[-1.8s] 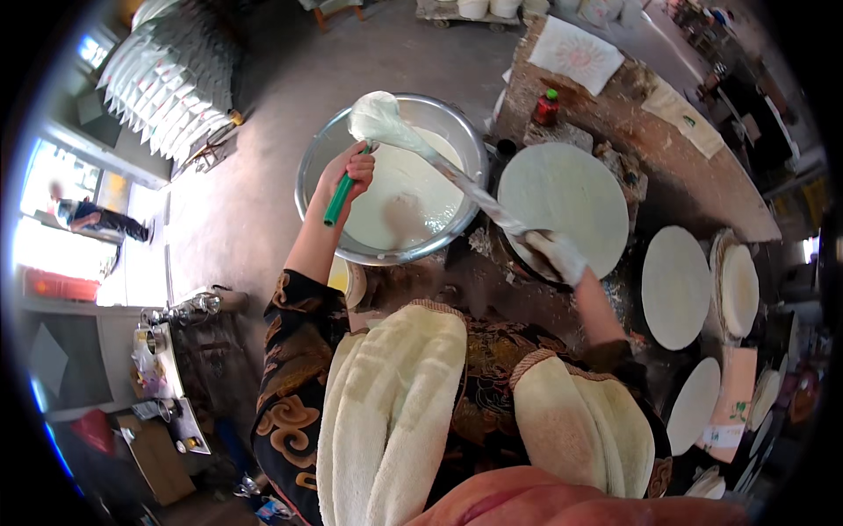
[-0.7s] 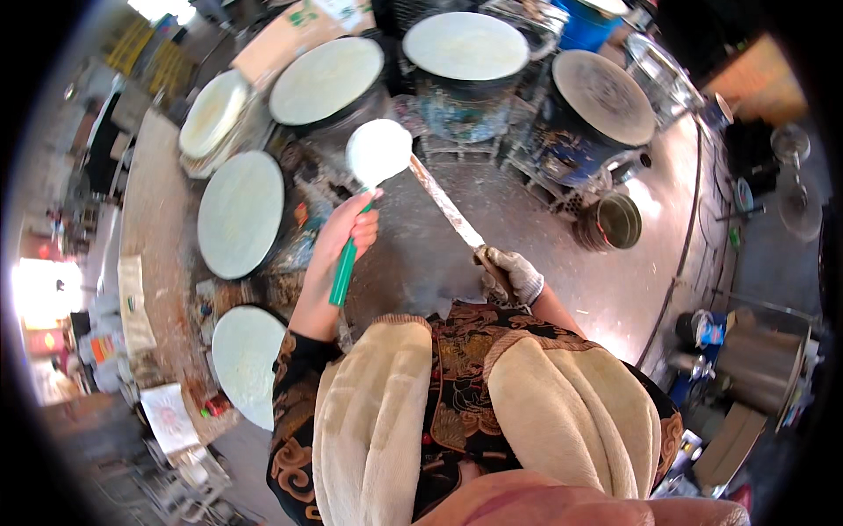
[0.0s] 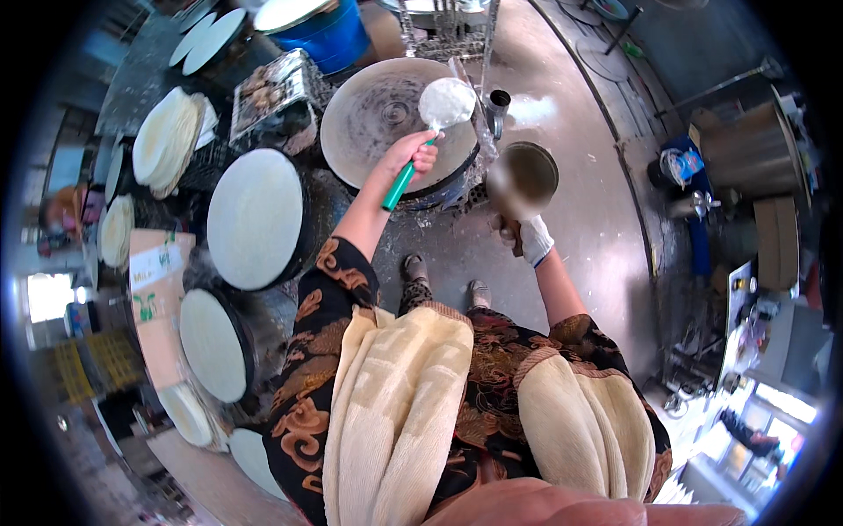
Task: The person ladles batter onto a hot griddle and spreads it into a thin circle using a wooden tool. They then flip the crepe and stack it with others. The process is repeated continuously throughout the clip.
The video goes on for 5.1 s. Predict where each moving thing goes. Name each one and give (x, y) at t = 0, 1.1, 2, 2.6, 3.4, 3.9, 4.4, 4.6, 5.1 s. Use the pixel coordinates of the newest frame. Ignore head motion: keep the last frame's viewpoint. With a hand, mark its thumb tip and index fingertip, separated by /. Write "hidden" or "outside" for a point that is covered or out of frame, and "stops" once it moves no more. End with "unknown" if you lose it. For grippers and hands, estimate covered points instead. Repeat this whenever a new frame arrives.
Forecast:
metal ladle with green handle: (431, 137) (369, 87) (319, 142) (336, 189) (378, 219) (293, 216) (216, 280) (212, 295) (186, 308)
long flat wooden spreader: (483, 138) (446, 121) (391, 120) (428, 86) (386, 141) (405, 141) (459, 148) (441, 158) (405, 160)
left hand: (432, 131)/(440, 138) (358, 103)/(365, 80) (322, 158)/(314, 136) (347, 205)/(328, 190) (380, 238)/(369, 216) (312, 220)/(292, 211) (210, 285)/(222, 276) (206, 292)/(210, 275) (181, 310)/(187, 291)
right hand: (513, 199)/(498, 206) (439, 165)/(447, 160) (446, 148)/(444, 146) (463, 92)/(460, 95) (453, 112)/(451, 117) (457, 94)/(457, 99) (537, 123)/(536, 119) (510, 199)/(509, 197) (445, 221)/(457, 213)

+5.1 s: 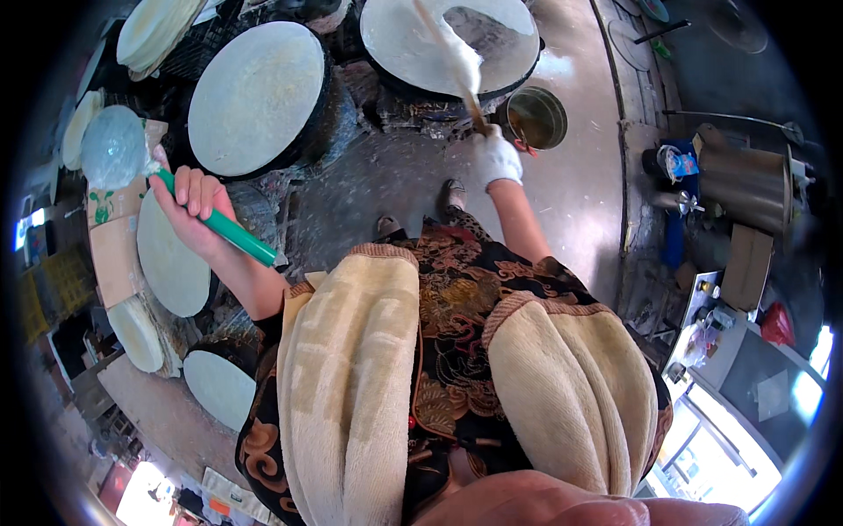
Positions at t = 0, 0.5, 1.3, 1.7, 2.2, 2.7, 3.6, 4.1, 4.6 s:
metal ladle with green handle: (163, 176) (185, 144) (266, 71) (305, 54) (313, 56) (377, 89) (410, 39) (425, 44) outside
long flat wooden spreader: (453, 63) (445, 70) (468, 37) (495, 30) (503, 9) (542, 48) (484, 60) (453, 34) (437, 63)
left hand: (155, 180)/(170, 152) (176, 151)/(199, 165) (249, 78)/(270, 103) (289, 58)/(316, 49) (311, 57)/(335, 39) (374, 86)/(387, 89) (421, 39)/(419, 45) (424, 33)/(427, 40) outside/(375, 13)
right hand: (480, 133)/(489, 130) (484, 128)/(491, 128) (519, 92)/(523, 94) (541, 86)/(543, 86) (528, 63)/(534, 55) (523, 89)/(517, 83) (481, 112)/(482, 100) (479, 88)/(472, 82) (490, 104)/(485, 94)

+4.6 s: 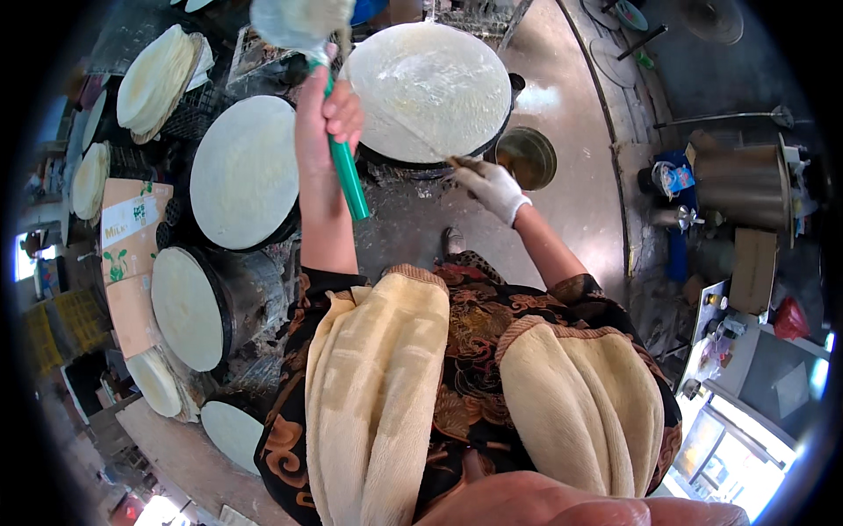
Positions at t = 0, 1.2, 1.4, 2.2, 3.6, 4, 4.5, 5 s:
metal ladle with green handle: (320, 68) (303, 156) (302, 149) (210, 277) (312, 477) (298, 475) (321, 472) (317, 483)
long flat wooden spreader: (408, 131) (406, 93) (388, 140) hidden (319, 483) (305, 480) (330, 478) (325, 491)
thin round crepe: (186, 308) (186, 308) (186, 308) (186, 308) (186, 308) (186, 308) (196, 302) (156, 367)
left hand: (327, 70)/(329, 108) (309, 154)/(322, 150) (296, 146)/(307, 139) (212, 283)/(216, 250) (317, 477)/(328, 483) (304, 477)/(316, 483) (326, 472)/(331, 474) (315, 479)/(320, 479)
right hand: (462, 168)/(459, 155) (456, 161)/(449, 149) (447, 185)/(446, 168) (552, 49)/(551, 57) (239, 284)/(240, 283) (222, 293)/(233, 295) (177, 255)/(181, 241) (123, 380)/(112, 356)

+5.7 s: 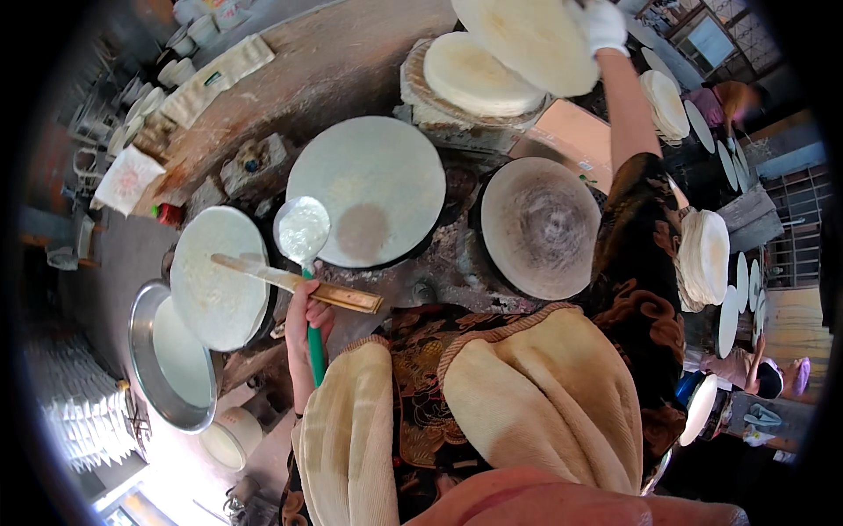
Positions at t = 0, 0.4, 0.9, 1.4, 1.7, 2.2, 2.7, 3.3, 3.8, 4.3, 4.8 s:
metal ladle with green handle: (308, 274) (309, 255) (283, 268) (212, 385) (213, 396) (210, 382) (231, 316) (238, 293) (232, 308) (190, 370) (216, 392)
long flat wooden spreader: (296, 283) (298, 266) (279, 282) (212, 396) (217, 406) (211, 393) (230, 333) (235, 309) (229, 320) (154, 317) (196, 385)
thin round crepe: (529, 33) (487, 71) (452, 84) (452, 84) (452, 84) (452, 84) (452, 84) hidden hidden hidden hidden
thin round crepe: (219, 277) (219, 277) (219, 277) (219, 277) (242, 261) (200, 268) (440, 39) (479, 71) stops
left hand: (311, 282)/(306, 294) (311, 266)/(317, 254) (288, 282)/(287, 296) (219, 385)/(222, 397) (218, 402)/(222, 411) (214, 388)/(216, 400) (232, 329)/(238, 307) (238, 306)/(244, 285) (241, 310)/(241, 321) (192, 372)/(197, 368) (217, 392)/(222, 396)
right hand: outside (485, 94)/(482, 90) (411, 117)/(412, 108) (269, 235)/(264, 205) (263, 196)/(266, 177) (227, 185)/(236, 176) outside (478, 100)/(478, 99) (288, 255)/(283, 250) (195, 345)/(195, 337) (196, 384)/(216, 377)

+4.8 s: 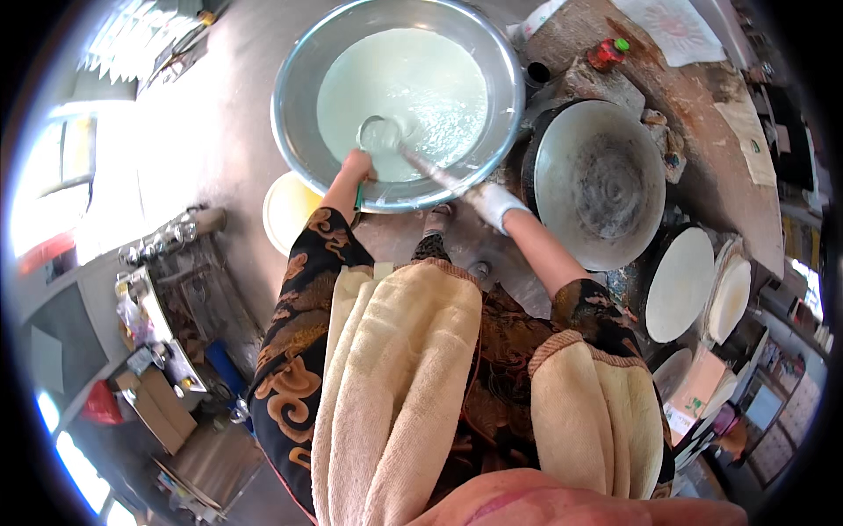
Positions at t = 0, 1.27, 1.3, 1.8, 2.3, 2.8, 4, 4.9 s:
metal ladle with green handle: (367, 158) (391, 74) (396, 81) (572, 146) (627, 209) (632, 162) (536, 124) (492, 217)
long flat wooden spreader: (437, 175) (497, 107) (508, 126) (624, 227) (640, 245) (639, 223) (628, 220) (633, 183)
left hand: (370, 159)/(369, 169) (387, 59)/(396, 70) (391, 68)/(401, 78) (578, 140)/(576, 149) (632, 212)/(628, 212) (621, 158)/(642, 164) (520, 139)/(535, 120) (486, 232)/(494, 212)
right hand: (458, 187)/(471, 201) (559, 173)/(547, 188) (567, 192)/(554, 202) (619, 309)/(629, 298) (612, 292)/(601, 281) (610, 256)/(606, 244) (630, 253)/(619, 249) (644, 206)/(636, 203)

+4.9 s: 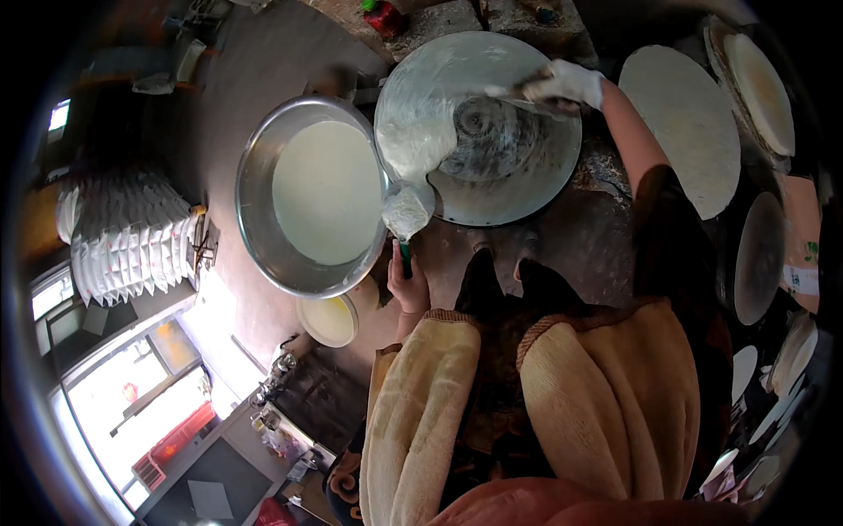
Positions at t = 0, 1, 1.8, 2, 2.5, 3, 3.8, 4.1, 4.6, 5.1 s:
metal ladle with green handle: (403, 242) (341, 290) (334, 253) (301, 276) (300, 277) (328, 260) (364, 236) (382, 247) (414, 219) (417, 156)
long flat wooden spreader: (494, 92) (453, 150) (433, 181) (491, 173) (519, 155) (515, 125) (535, 75) (546, 141) (514, 122) (551, 139)
left hand: (413, 255)/(396, 239) (334, 290)/(336, 291) (329, 247)/(330, 245) (299, 271)/(300, 274) (295, 271)/(301, 278) (322, 256)/(333, 251) (354, 238)/(370, 231) (378, 244)/(390, 243) (411, 213)/(413, 227) (426, 155)/(426, 160)
right hand: (525, 100)/(526, 102) (527, 106)/(531, 106) (488, 252)/(496, 245) (532, 249)/(543, 238) (554, 225)/(563, 220) (574, 197)/(581, 190) (571, 144)/(578, 131) (540, 187)/(541, 175) (549, 176)/(542, 174) (549, 217)/(545, 203)

